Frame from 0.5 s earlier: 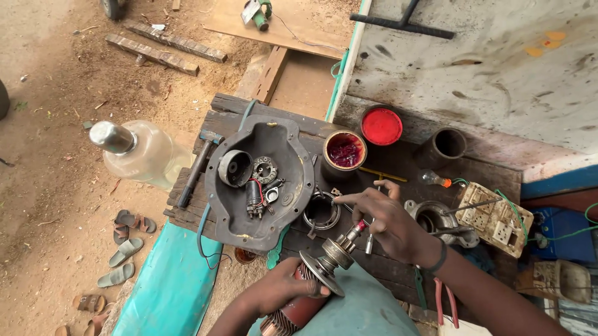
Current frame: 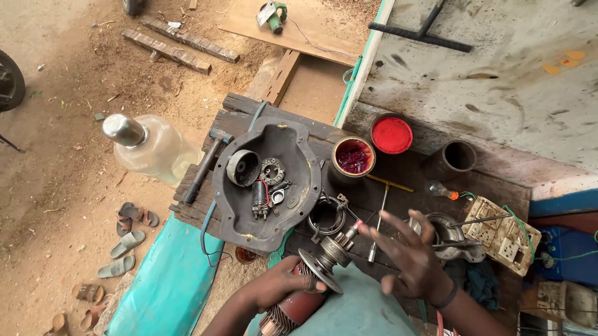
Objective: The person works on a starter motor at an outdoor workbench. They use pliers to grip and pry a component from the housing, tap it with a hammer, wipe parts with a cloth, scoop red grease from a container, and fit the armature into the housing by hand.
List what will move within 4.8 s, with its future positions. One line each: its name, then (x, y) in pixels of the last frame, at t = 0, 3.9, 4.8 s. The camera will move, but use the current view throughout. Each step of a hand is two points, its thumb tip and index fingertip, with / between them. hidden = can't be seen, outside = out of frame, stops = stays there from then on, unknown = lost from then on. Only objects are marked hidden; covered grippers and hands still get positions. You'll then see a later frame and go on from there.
blue cloth rag: (477, 282) (466, 269) (470, 270)
right hand: (388, 285)/(375, 227) (461, 285)/(491, 270) (474, 276)/(493, 274)

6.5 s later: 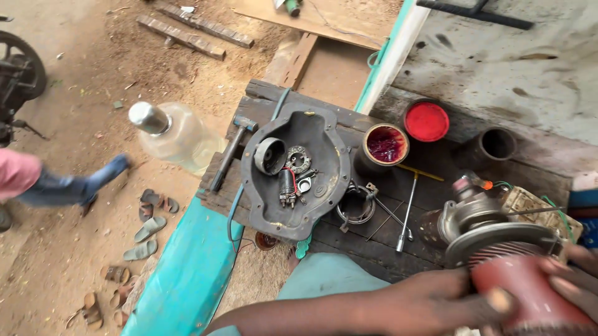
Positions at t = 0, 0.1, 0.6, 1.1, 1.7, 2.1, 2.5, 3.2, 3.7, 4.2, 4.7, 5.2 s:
red starter armature with pinion gear: (509, 271) (491, 270) (432, 264) (430, 263) (420, 255) (419, 248) (412, 232) (402, 210) (413, 205) stops
blue cloth rag: (515, 278) (515, 278) (515, 278) (515, 278) (515, 278) (515, 278) (515, 278) (515, 278) (516, 269) (597, 313) (504, 307) (434, 270)
metal fork lever with plunger: (306, 175) (306, 175) (306, 175) (306, 175) (306, 175) (306, 175) (305, 179) (294, 174) (285, 170) (355, 219) (452, 263) (382, 231)
left hand: (494, 297)/(502, 312) (463, 293)/(472, 304) (292, 195)/(291, 183) (297, 199)/(302, 192) (300, 180)/(302, 172) (290, 179)/(287, 177) (313, 184)/(304, 172) (316, 175)/(306, 167) (280, 168)/(290, 178) (366, 212)/(362, 227) (456, 268)/(440, 261) (408, 247)/(391, 246)

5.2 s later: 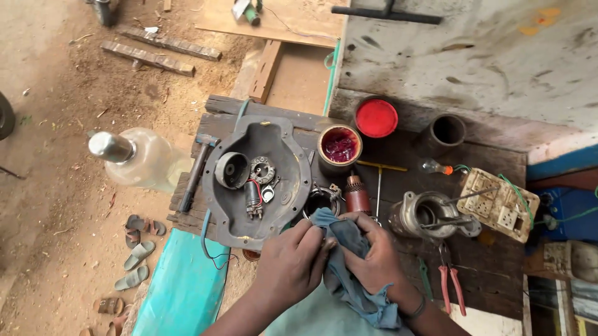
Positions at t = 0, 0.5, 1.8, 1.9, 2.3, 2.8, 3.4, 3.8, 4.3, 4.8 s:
blue cloth rag: (349, 261) (348, 256) (357, 248) (352, 249) (343, 235) (393, 215) (355, 242) (352, 239) (371, 237) (364, 253)
metal fork lever with plunger: (318, 229) (308, 231) (355, 260) (352, 257) (342, 253) (350, 258) (356, 262) (357, 264) (349, 247) (353, 251)
left hand: (331, 242)/(315, 243) (323, 241)/(309, 244) (332, 244)/(329, 257) (331, 247)/(330, 259) (322, 246)/(325, 255) (330, 256)/(335, 266) (335, 257)/(338, 265) (342, 261)/(342, 265) (347, 244)/(345, 235) (350, 243)/(346, 242)
right hand: (334, 246)/(337, 225) (345, 246)/(346, 219) (361, 252)/(360, 230) (363, 243)/(362, 229) (350, 242)/(353, 218) (421, 211)/(415, 207) (372, 248)/(377, 219) (376, 244)/(377, 219) (372, 258)/(365, 220) (365, 264)/(352, 229)

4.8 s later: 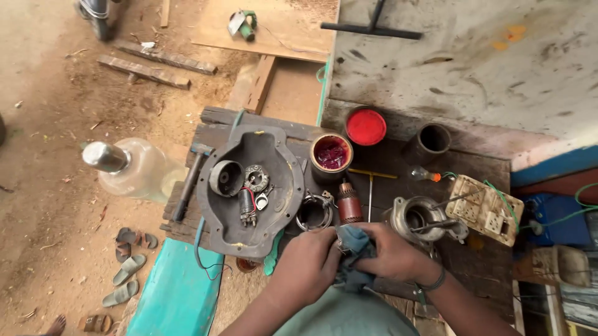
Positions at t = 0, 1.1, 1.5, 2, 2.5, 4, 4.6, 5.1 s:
blue cloth rag: (353, 254) (354, 227) (329, 224) (315, 228) (318, 228) (362, 235) (366, 247) (370, 253)
metal fork lever with plunger: (341, 247) (398, 185) (327, 211) (327, 229) (322, 233) (378, 222) (385, 244) (395, 232)
left hand: (339, 243)/(335, 243) (301, 239)/(320, 234) (301, 218)/(320, 207) (284, 192)/(315, 200) (279, 202)/(307, 200) (343, 249)/(341, 241) (353, 252)/(344, 243) (358, 266)/(354, 250)
right hand: (355, 266)/(342, 233) (397, 212)/(396, 191) (333, 249)/(334, 229) (326, 258)/(317, 242) (333, 247)/(330, 231) (363, 242)/(374, 218) (365, 251)/(373, 235) (381, 254)/(380, 238)

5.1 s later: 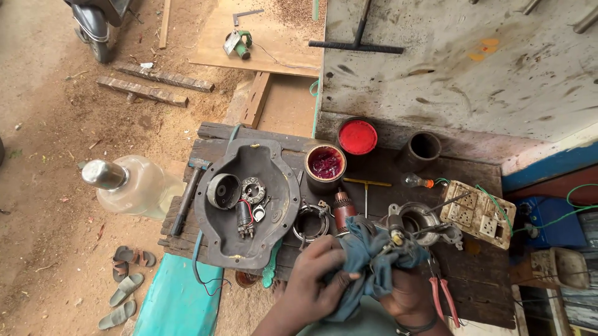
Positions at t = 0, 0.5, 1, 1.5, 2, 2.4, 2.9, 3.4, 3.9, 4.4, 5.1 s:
blue cloth rag: (369, 261) (367, 255) (366, 251) (367, 250) (361, 259) (357, 268) (351, 263) (358, 277) (368, 261) (334, 259) (311, 291)
metal fork lever with plunger: (394, 241) (400, 241) (385, 237) (378, 234) (391, 235) (386, 250) (391, 262) (396, 268) (410, 239) (334, 218) (339, 258)
left hand: (357, 274)/(353, 258) (327, 249)/(336, 233) (358, 249)/(350, 225) (349, 245)/(350, 233) (332, 242)/(353, 232) (333, 238)/(356, 237) (340, 249)/(349, 244) (347, 263)/(362, 263) (352, 277)/(353, 263) (319, 258)/(323, 244) (307, 281)/(311, 278)
right hand: (381, 263)/(380, 247) (409, 248)/(398, 231) (386, 246)/(381, 236) (382, 242)/(383, 240) (393, 244)/(392, 232) (392, 263)/(391, 250) (404, 279)/(397, 266) (404, 294)/(384, 280) (406, 250)/(387, 232) (365, 265)/(371, 247) (368, 275)/(348, 264)

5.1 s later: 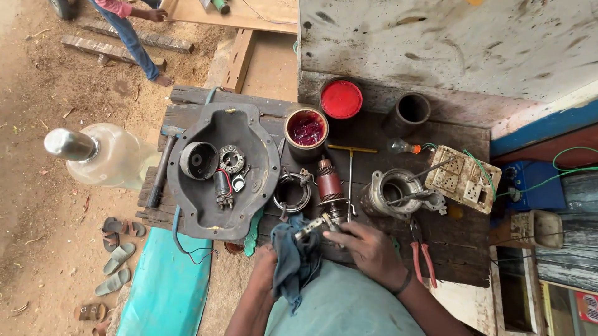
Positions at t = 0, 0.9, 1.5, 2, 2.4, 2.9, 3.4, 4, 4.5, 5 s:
red starter armature with pinion gear: (330, 189) (330, 189) (330, 189) (344, 176) (337, 177) (332, 200) (331, 193) (332, 182) (342, 175) (341, 198)
blue cloth rag: (293, 257) (306, 243) (302, 227) (295, 230) stops
metal fork lever with plunger: (318, 225) (383, 241) (394, 243) (386, 239) (400, 226) (306, 118) (306, 122) (395, 170) (460, 240) (444, 254)
left hand: (289, 247)/(293, 245) (293, 230)/(296, 227) (304, 234)/(296, 226) (342, 196)/(326, 188) (346, 188)/(321, 168) (352, 194)/(325, 171) (356, 192)/(323, 172) (348, 186)/(327, 180) (349, 184)/(332, 172) (301, 172)/(308, 163)
right hand: (348, 240)/(326, 230) (388, 256)/(389, 240) (395, 250)/(400, 239) (389, 248)/(395, 234) (400, 236)/(409, 220) (314, 127)/(312, 111) (313, 130)/(312, 118) (405, 179)/(409, 162) (472, 252)/(478, 234) (467, 261)/(477, 242)

